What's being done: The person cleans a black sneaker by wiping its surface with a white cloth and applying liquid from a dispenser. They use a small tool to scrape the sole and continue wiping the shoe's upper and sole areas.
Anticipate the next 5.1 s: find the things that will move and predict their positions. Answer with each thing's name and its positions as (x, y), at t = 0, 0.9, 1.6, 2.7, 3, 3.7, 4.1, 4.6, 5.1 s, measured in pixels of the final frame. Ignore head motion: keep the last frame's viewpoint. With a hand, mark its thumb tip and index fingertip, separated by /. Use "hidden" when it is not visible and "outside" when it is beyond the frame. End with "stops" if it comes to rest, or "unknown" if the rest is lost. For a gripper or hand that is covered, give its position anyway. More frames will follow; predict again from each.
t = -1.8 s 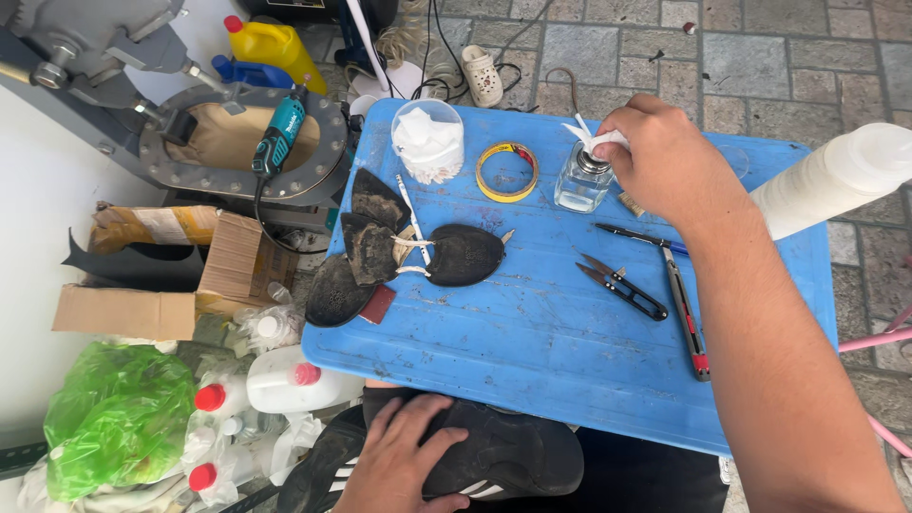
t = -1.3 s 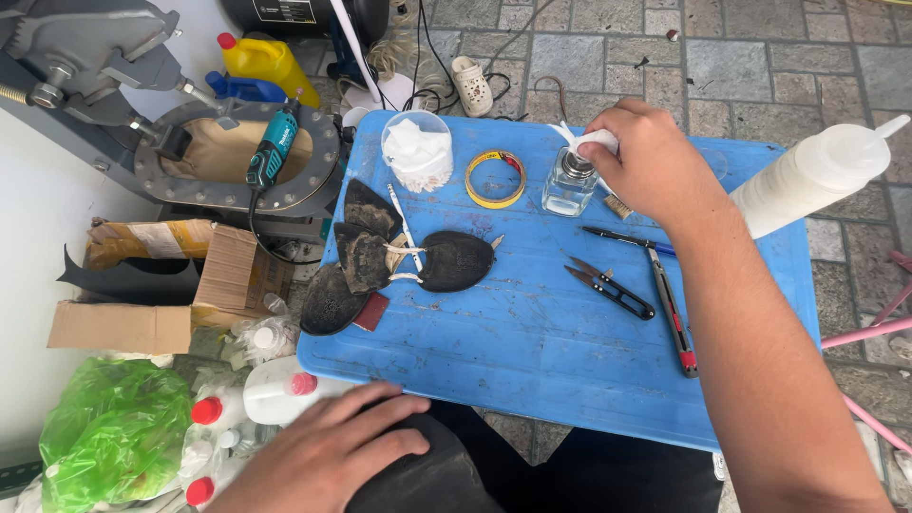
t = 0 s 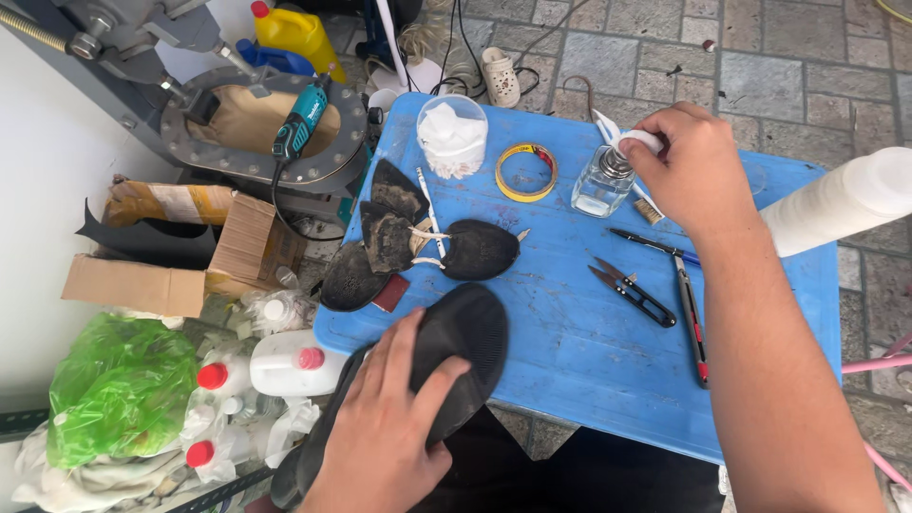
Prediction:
black sneaker with white stripes: (402, 388) (482, 312) (489, 311) (493, 323) stops
small white cloth: (633, 140) (623, 150) (586, 296) (530, 352) (538, 343) (554, 283) (556, 326) (556, 326) (553, 320)
left hand: (436, 445)/(466, 359) (495, 368)/(525, 263) (505, 369)/(504, 267) (511, 378)/(493, 291) (511, 381)/(493, 297) (528, 374)/(502, 289) (525, 369)/(502, 290) (520, 378)/(499, 294) (521, 370)/(498, 286)
right hand: (625, 145)/(637, 136) (609, 161)/(619, 146) (592, 317)/(593, 289) (525, 367)/(535, 350) (540, 357)/(546, 338) (552, 289)/(563, 288) (550, 335)/(562, 338) (548, 339)/(561, 335) (548, 336)/(562, 330)

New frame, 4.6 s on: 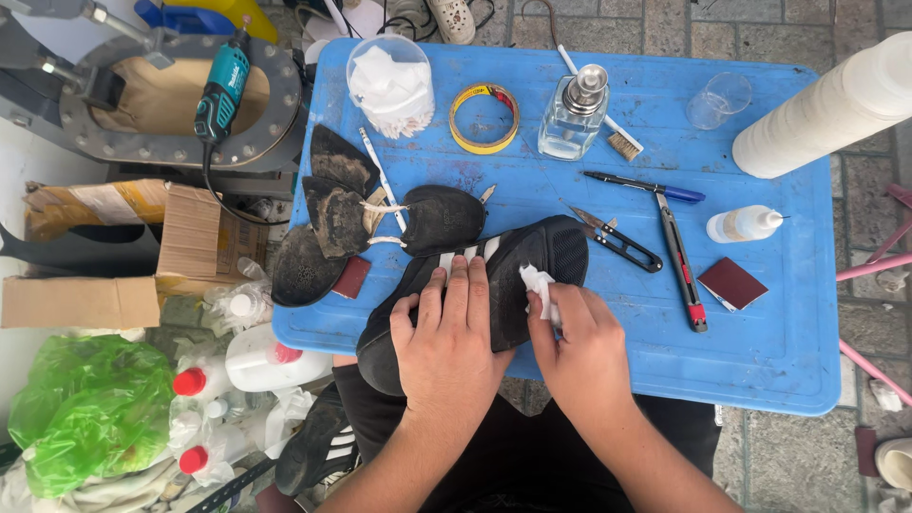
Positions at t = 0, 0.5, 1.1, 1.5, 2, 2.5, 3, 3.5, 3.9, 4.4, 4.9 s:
small white cloth: (539, 286) (535, 280) (527, 296) (519, 332) (534, 315) (517, 332) (508, 335) (518, 334) (529, 282) (524, 248) (508, 295)
left hand: (509, 343)/(474, 261) (508, 335)/(471, 253) (507, 335)/(470, 250) (493, 351)/(473, 246) (494, 353)/(470, 239) (489, 351)/(471, 244) stops
right hand: (532, 301)/(545, 295) (532, 298)/(546, 290) (529, 310)/(533, 294) (534, 336)/(516, 307) (550, 330)/(536, 305) (525, 335)/(519, 323) (519, 337)/(506, 329) (518, 339)/(513, 323) (526, 298)/(530, 277) (527, 257)/(530, 237) (502, 307)/(504, 289)

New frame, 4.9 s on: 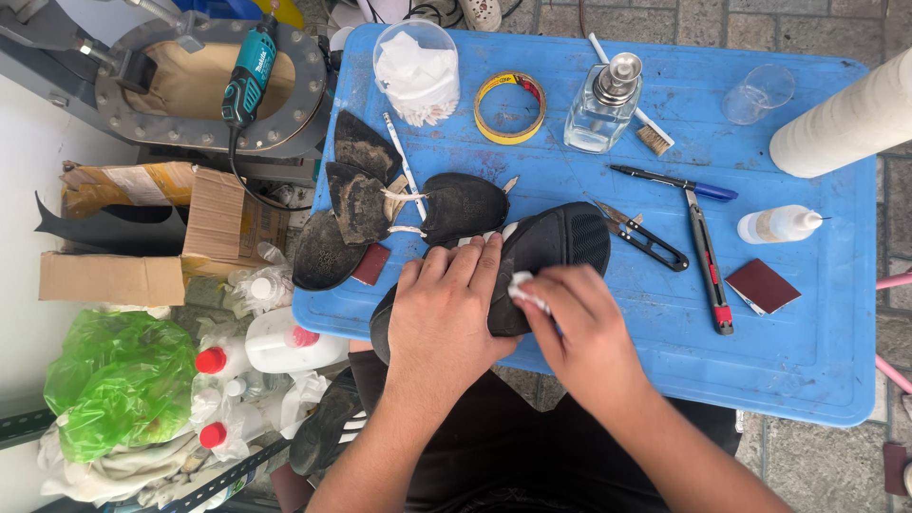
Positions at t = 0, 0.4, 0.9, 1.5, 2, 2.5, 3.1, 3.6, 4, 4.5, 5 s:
small white cloth: (526, 289) (522, 293) (515, 277) (521, 245) (517, 281) (533, 233) (548, 217) (558, 304) (557, 281) (557, 227) (559, 292)
left hand: (506, 338)/(492, 236) (511, 339)/(485, 243) (518, 339)/(490, 245) (514, 336)/(487, 248) stops
right hand: (519, 301)/(522, 282) (524, 307)/(526, 291) (530, 277)/(518, 266) (532, 258)/(526, 245) (519, 296)/(526, 280) (534, 239)/(540, 229) (544, 222)/(556, 219) (552, 311)/(560, 298) (553, 291)/(566, 283) (544, 227)/(556, 232) (547, 287)/(557, 290)

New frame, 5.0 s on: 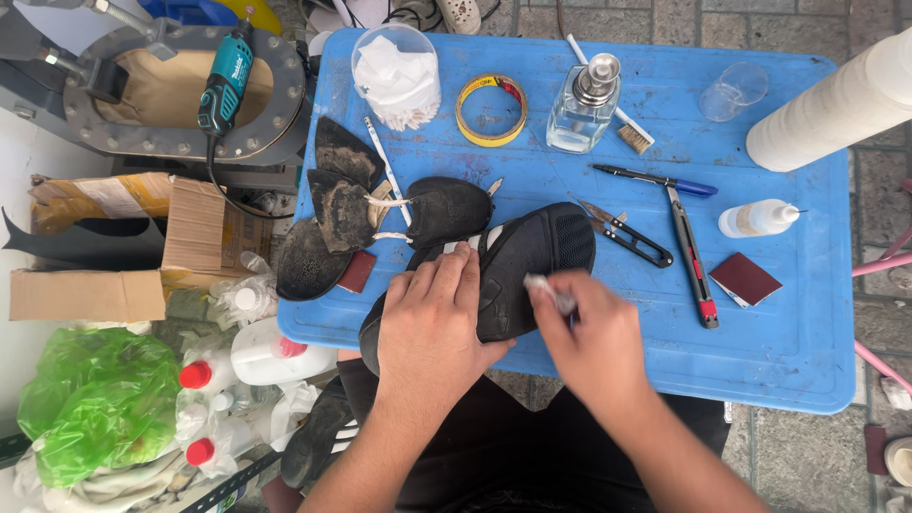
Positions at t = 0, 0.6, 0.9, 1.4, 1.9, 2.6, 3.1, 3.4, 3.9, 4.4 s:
small white cloth: (547, 292) (529, 323) (534, 283) (518, 292) (501, 282) (511, 309) (497, 337) (525, 340) (532, 335) (542, 245)
right hand: (536, 288)/(546, 290) (529, 331)/(531, 316) (533, 283)/(539, 274) (518, 289)/(524, 279) (498, 286)/(499, 273) (508, 318)/(513, 305) (495, 346)/(499, 330) (521, 346)/(525, 331) (531, 347)/(535, 329) (535, 249)/(542, 242)

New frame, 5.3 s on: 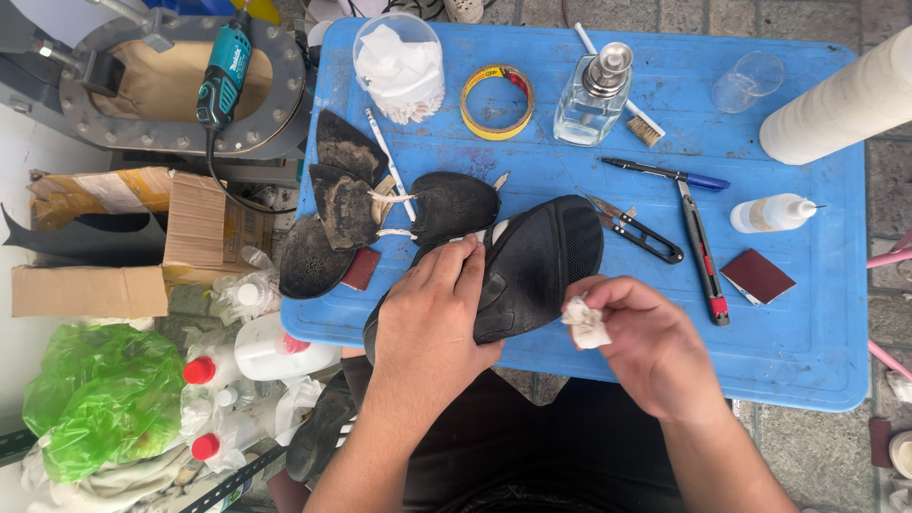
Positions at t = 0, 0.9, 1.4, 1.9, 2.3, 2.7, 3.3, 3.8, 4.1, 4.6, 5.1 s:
small white cloth: (584, 322) (543, 317) (551, 260) (546, 233) (541, 289) (550, 251) (529, 248) (519, 288) (510, 231) (521, 222) (537, 319)
right hand: (609, 341)/(593, 303) (541, 330)/(541, 314) (546, 271)/(553, 253) (545, 235)/(553, 230) (541, 284)/(543, 273) (551, 264)/(547, 236) (536, 253)/(538, 240) (517, 292)/(523, 281) (516, 238)/(525, 232) (516, 228)/(524, 222) (535, 339)/(541, 316)

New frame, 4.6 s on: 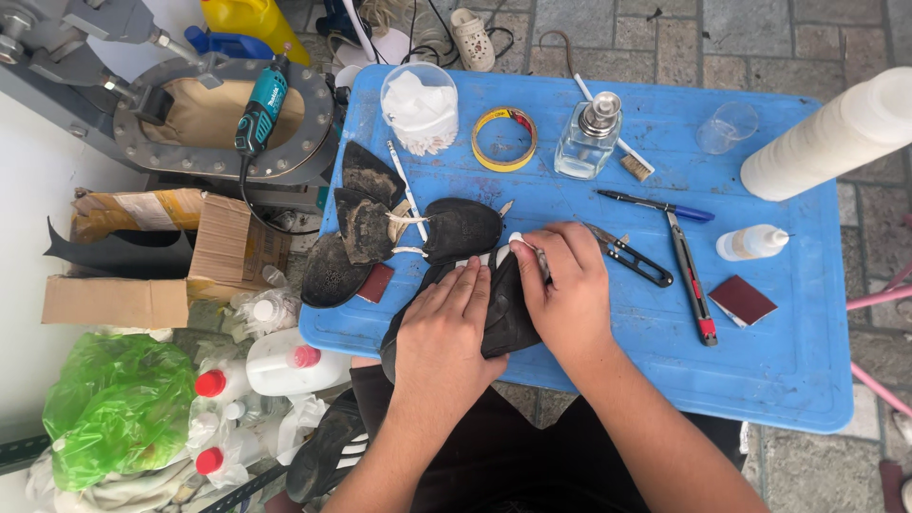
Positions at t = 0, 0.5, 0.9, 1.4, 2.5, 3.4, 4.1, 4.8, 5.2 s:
small white cloth: (523, 244) (537, 335) (525, 258) (538, 318) (539, 298) (543, 232) (533, 235) (518, 344) (502, 333)
right hand: (519, 250)/(526, 244) (535, 355)/(541, 333) (532, 262)/(529, 242) (534, 324)/(539, 296) (538, 297)/(541, 289) (538, 238)/(545, 225) (536, 243)/(539, 233) (527, 356)/(522, 340) (517, 335)/(508, 325)

